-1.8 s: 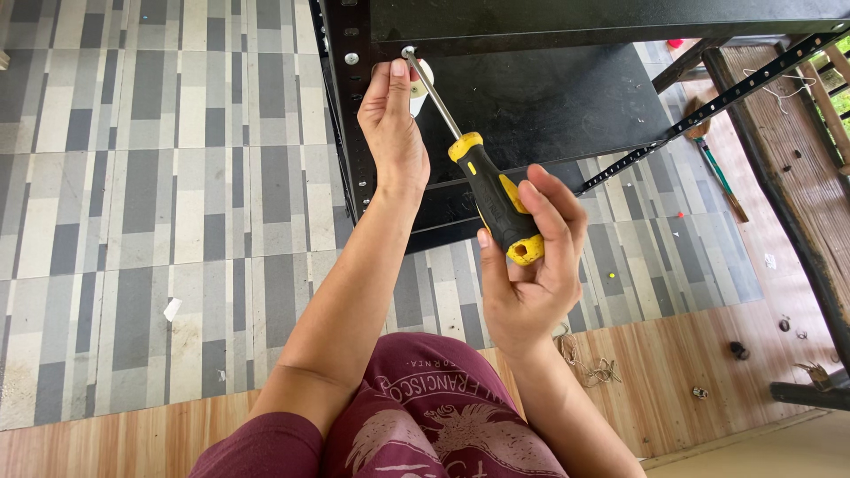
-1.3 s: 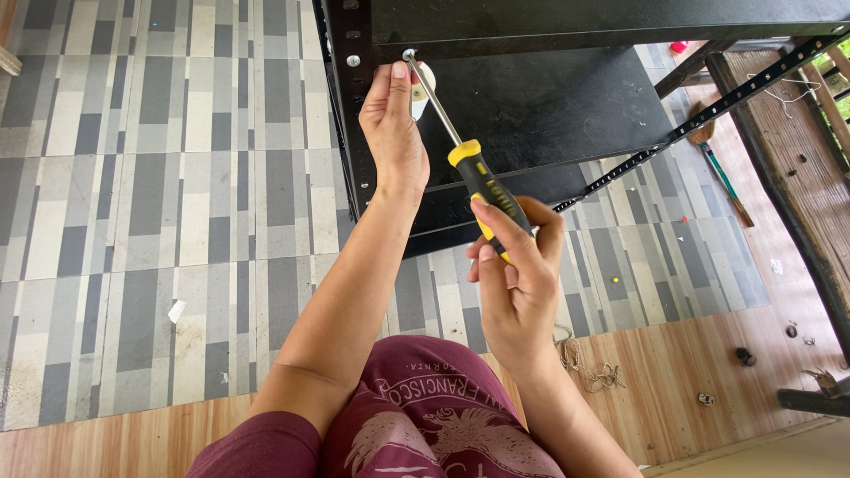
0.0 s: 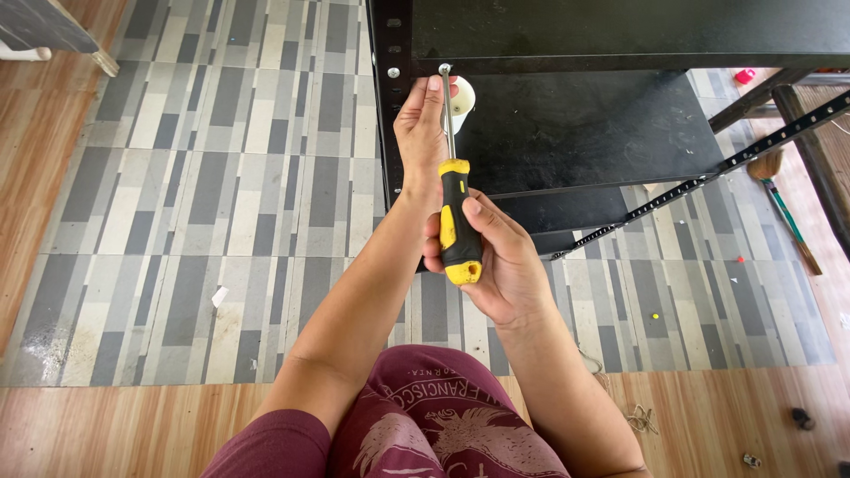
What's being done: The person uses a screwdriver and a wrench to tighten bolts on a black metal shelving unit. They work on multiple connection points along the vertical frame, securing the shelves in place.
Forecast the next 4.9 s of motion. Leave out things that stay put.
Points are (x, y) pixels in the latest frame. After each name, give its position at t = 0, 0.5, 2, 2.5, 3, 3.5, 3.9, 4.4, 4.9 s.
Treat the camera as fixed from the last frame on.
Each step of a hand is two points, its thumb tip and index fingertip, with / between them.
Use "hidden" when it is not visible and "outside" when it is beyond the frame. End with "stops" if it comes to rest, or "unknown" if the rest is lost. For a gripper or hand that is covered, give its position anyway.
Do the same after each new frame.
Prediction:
yellow and black screwdriver: (454, 182) (468, 184) (465, 185) (470, 184) (473, 184) (482, 177) (501, 160) (491, 159) (482, 175)
left hand: (434, 79)/(452, 80) (430, 84)/(446, 85) (430, 84)/(446, 87) (428, 85)/(448, 89) (428, 83)/(446, 87) (429, 83)/(446, 85) (429, 85)/(445, 86) (440, 78)/(448, 99) (437, 71)/(443, 101)
right hand: (477, 198)/(450, 198) (484, 194)/(457, 189) (488, 200)/(462, 199) (510, 199)/(452, 187) (516, 203)/(491, 160) (516, 193)/(462, 174) (513, 184)/(510, 130) (488, 196)/(482, 158) (527, 194)/(463, 181)

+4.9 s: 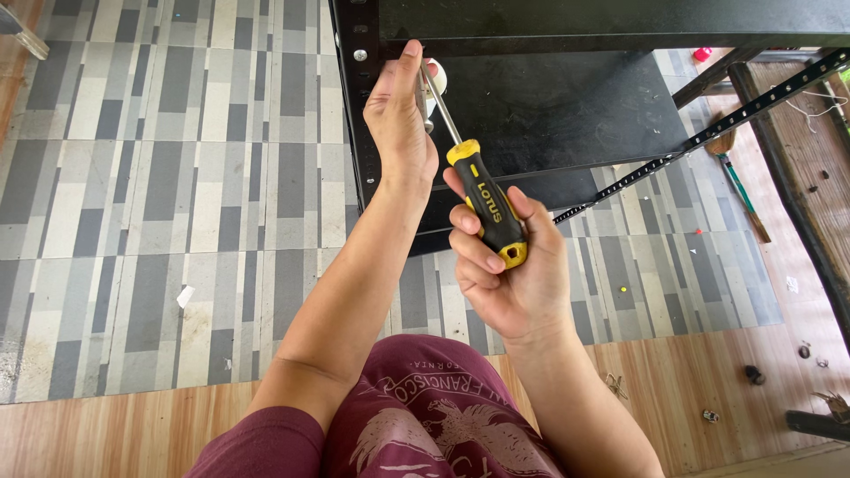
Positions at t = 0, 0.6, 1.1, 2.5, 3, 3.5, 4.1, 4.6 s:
yellow and black screwdriver: (469, 163) (473, 146) (481, 149) (496, 133) (489, 141) (471, 171) (525, 86) (449, 41)
left hand: (414, 50)/(422, 84) (406, 51)/(421, 73) (407, 52)/(416, 76) (400, 57)/(417, 71) (402, 57)/(416, 75) (404, 55)/(416, 66) (408, 64)/(419, 65) (401, 67)/(422, 62)
right hand: (516, 182)/(448, 170) (470, 198)/(511, 175) (501, 217)/(548, 163) (540, 200)/(572, 140) (512, 197)/(529, 147) (475, 208)/(504, 170) (457, 96)/(475, 101) (420, 50)/(438, 47)

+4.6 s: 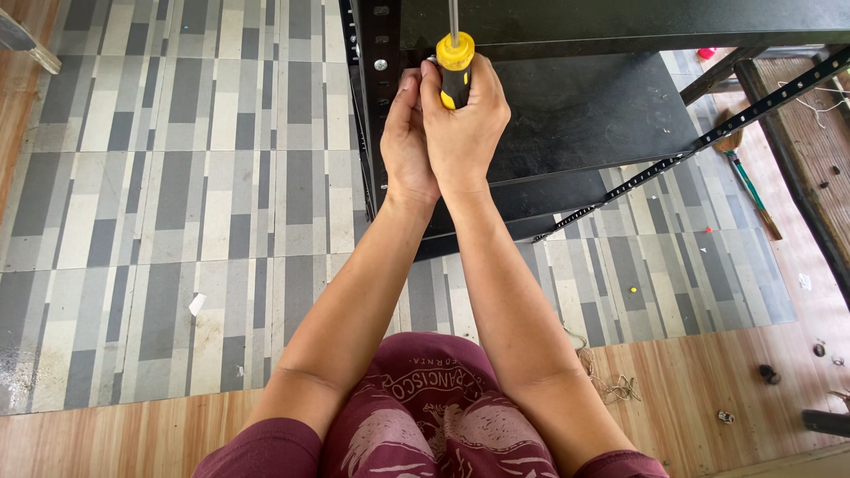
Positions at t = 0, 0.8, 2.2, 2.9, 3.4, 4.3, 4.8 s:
yellow and black screwdriver: (456, 53) (468, 54) (458, 122) (437, 170) (450, 138) (507, 271) (431, 282)
small silver wrench: hidden hidden (419, 221) (410, 230) (409, 236) (391, 253) (345, 240)
left hand: (407, 79)/(428, 74) (431, 78)/(450, 75) (409, 189)/(406, 170) (395, 199)/(409, 190) (397, 202)/(408, 196) (389, 226)/(396, 222) (346, 213)/(347, 199)
right hand: (426, 63)/(444, 59) (450, 69)/(469, 53) (431, 134)/(435, 129) (441, 183)/(447, 174) (445, 156)/(450, 144) (479, 284)/(483, 281) (424, 320)/(437, 268)

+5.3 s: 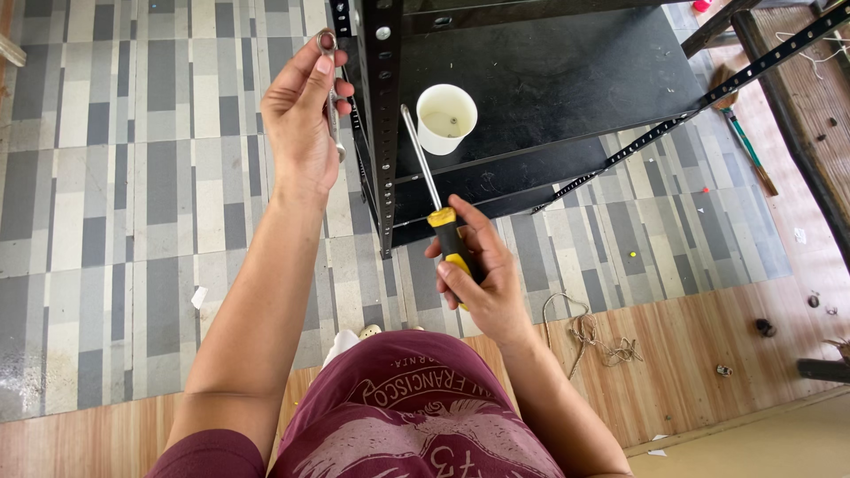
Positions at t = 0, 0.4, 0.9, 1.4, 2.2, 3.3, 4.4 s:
yellow and black screwdriver: (442, 219) (419, 211) (364, 154) (370, 128) (362, 136) (372, 153) (372, 157)
small silver wrench: (332, 100) (321, 71) (331, 21) (293, 36) (304, 136) (333, 138) (315, 83)
small silver bolt: (382, 33) (382, 33) (382, 33) (338, 18) (323, 23) (328, 31) (351, 34)
left hand: (327, 61)/(330, 41) (323, 37)/(328, 17) (324, 27)/(336, 11) outside/(320, 21) (325, 70)/(336, 88) (349, 59)/(363, 77) (301, 88)/(320, 70)
right hand: (442, 261)/(454, 197) (425, 267)/(433, 201) (358, 199)/(381, 149) (387, 152)/(386, 123) (375, 197)/(393, 138) (387, 227)/(360, 201) (378, 212)/(394, 175)

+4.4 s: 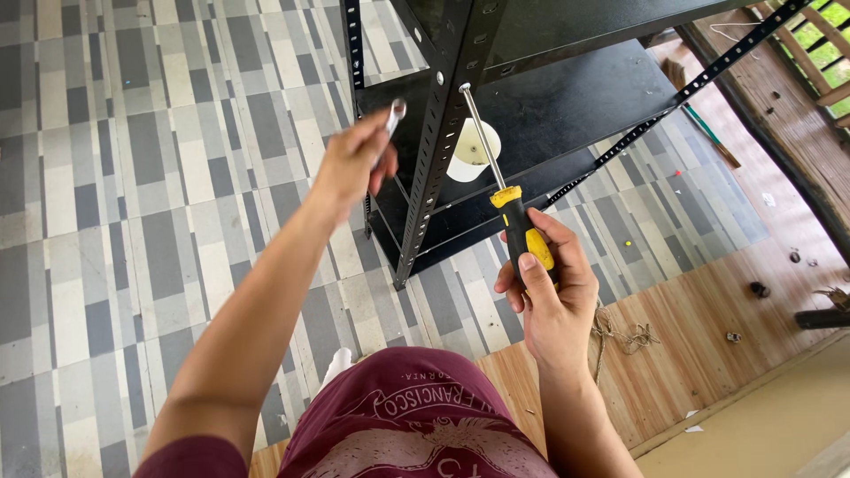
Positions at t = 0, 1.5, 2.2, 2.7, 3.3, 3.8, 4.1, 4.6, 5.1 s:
yellow and black screwdriver: (509, 203) (486, 196) (479, 189) (481, 194) (485, 196) (510, 178) (505, 177) (501, 187) (497, 186)
small silver wrench: (389, 130) hidden hidden hidden hidden (382, 78) (377, 76) (389, 45) hidden
small silver bolt: (465, 88) (447, 86) (435, 78) (439, 84) (436, 89) (439, 82) stops
left hand: (379, 138)/(391, 117) (448, 74)/(458, 74) (401, 62)/(416, 52) (440, 57)/(451, 53) (429, 68)/(436, 55) (417, 97)/(425, 51) (416, 83)/(418, 54) (430, 71)/(441, 62) (442, 63)/(452, 56)
right hand: (528, 254)/(532, 217) (503, 248)/(514, 206) (497, 239)/(511, 198) (500, 244)/(504, 208) (497, 245)/(504, 211) (580, 244)/(588, 208) (538, 241)/(563, 211) (522, 250)/(564, 217) (502, 246)/(541, 218)

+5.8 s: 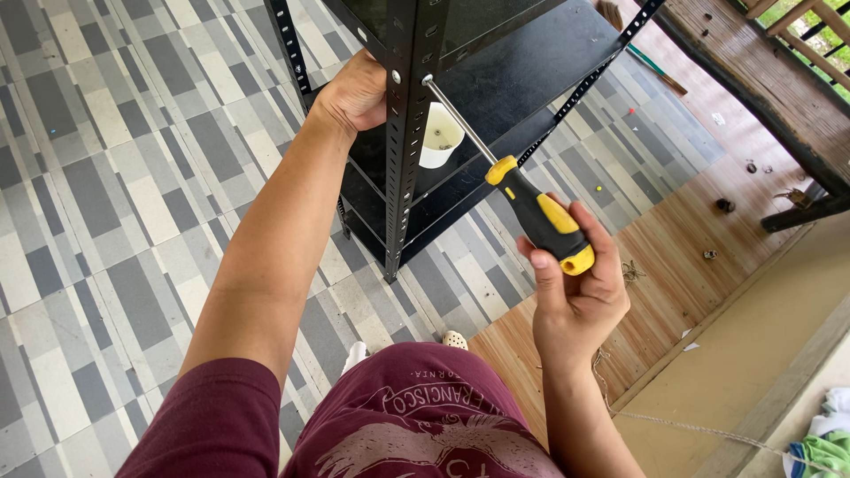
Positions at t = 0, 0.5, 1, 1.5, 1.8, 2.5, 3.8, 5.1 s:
yellow and black screwdriver: (506, 177) (506, 172) (501, 184) (488, 181) (487, 178) (490, 177) (499, 97) (486, 75)
small silver bolt: (428, 80) (426, 75) (427, 83) (418, 74) (418, 69) (414, 73) (420, 87) (454, 85)
left hand: (421, 72)/(425, 65) (421, 63)/(430, 61) (423, 76)/(428, 65) (415, 61)/(420, 61) (409, 57)/(408, 52) (414, 55)/(417, 56) (428, 67)/(430, 58) (432, 66)/(436, 63)
right hand: (541, 245)/(575, 201) (538, 245)/(527, 226) (563, 254)/(569, 205) (516, 246)/(507, 221) (507, 243)/(551, 189) (530, 230)/(530, 190) (436, 112)/(451, 104) (452, 94)/(465, 87)

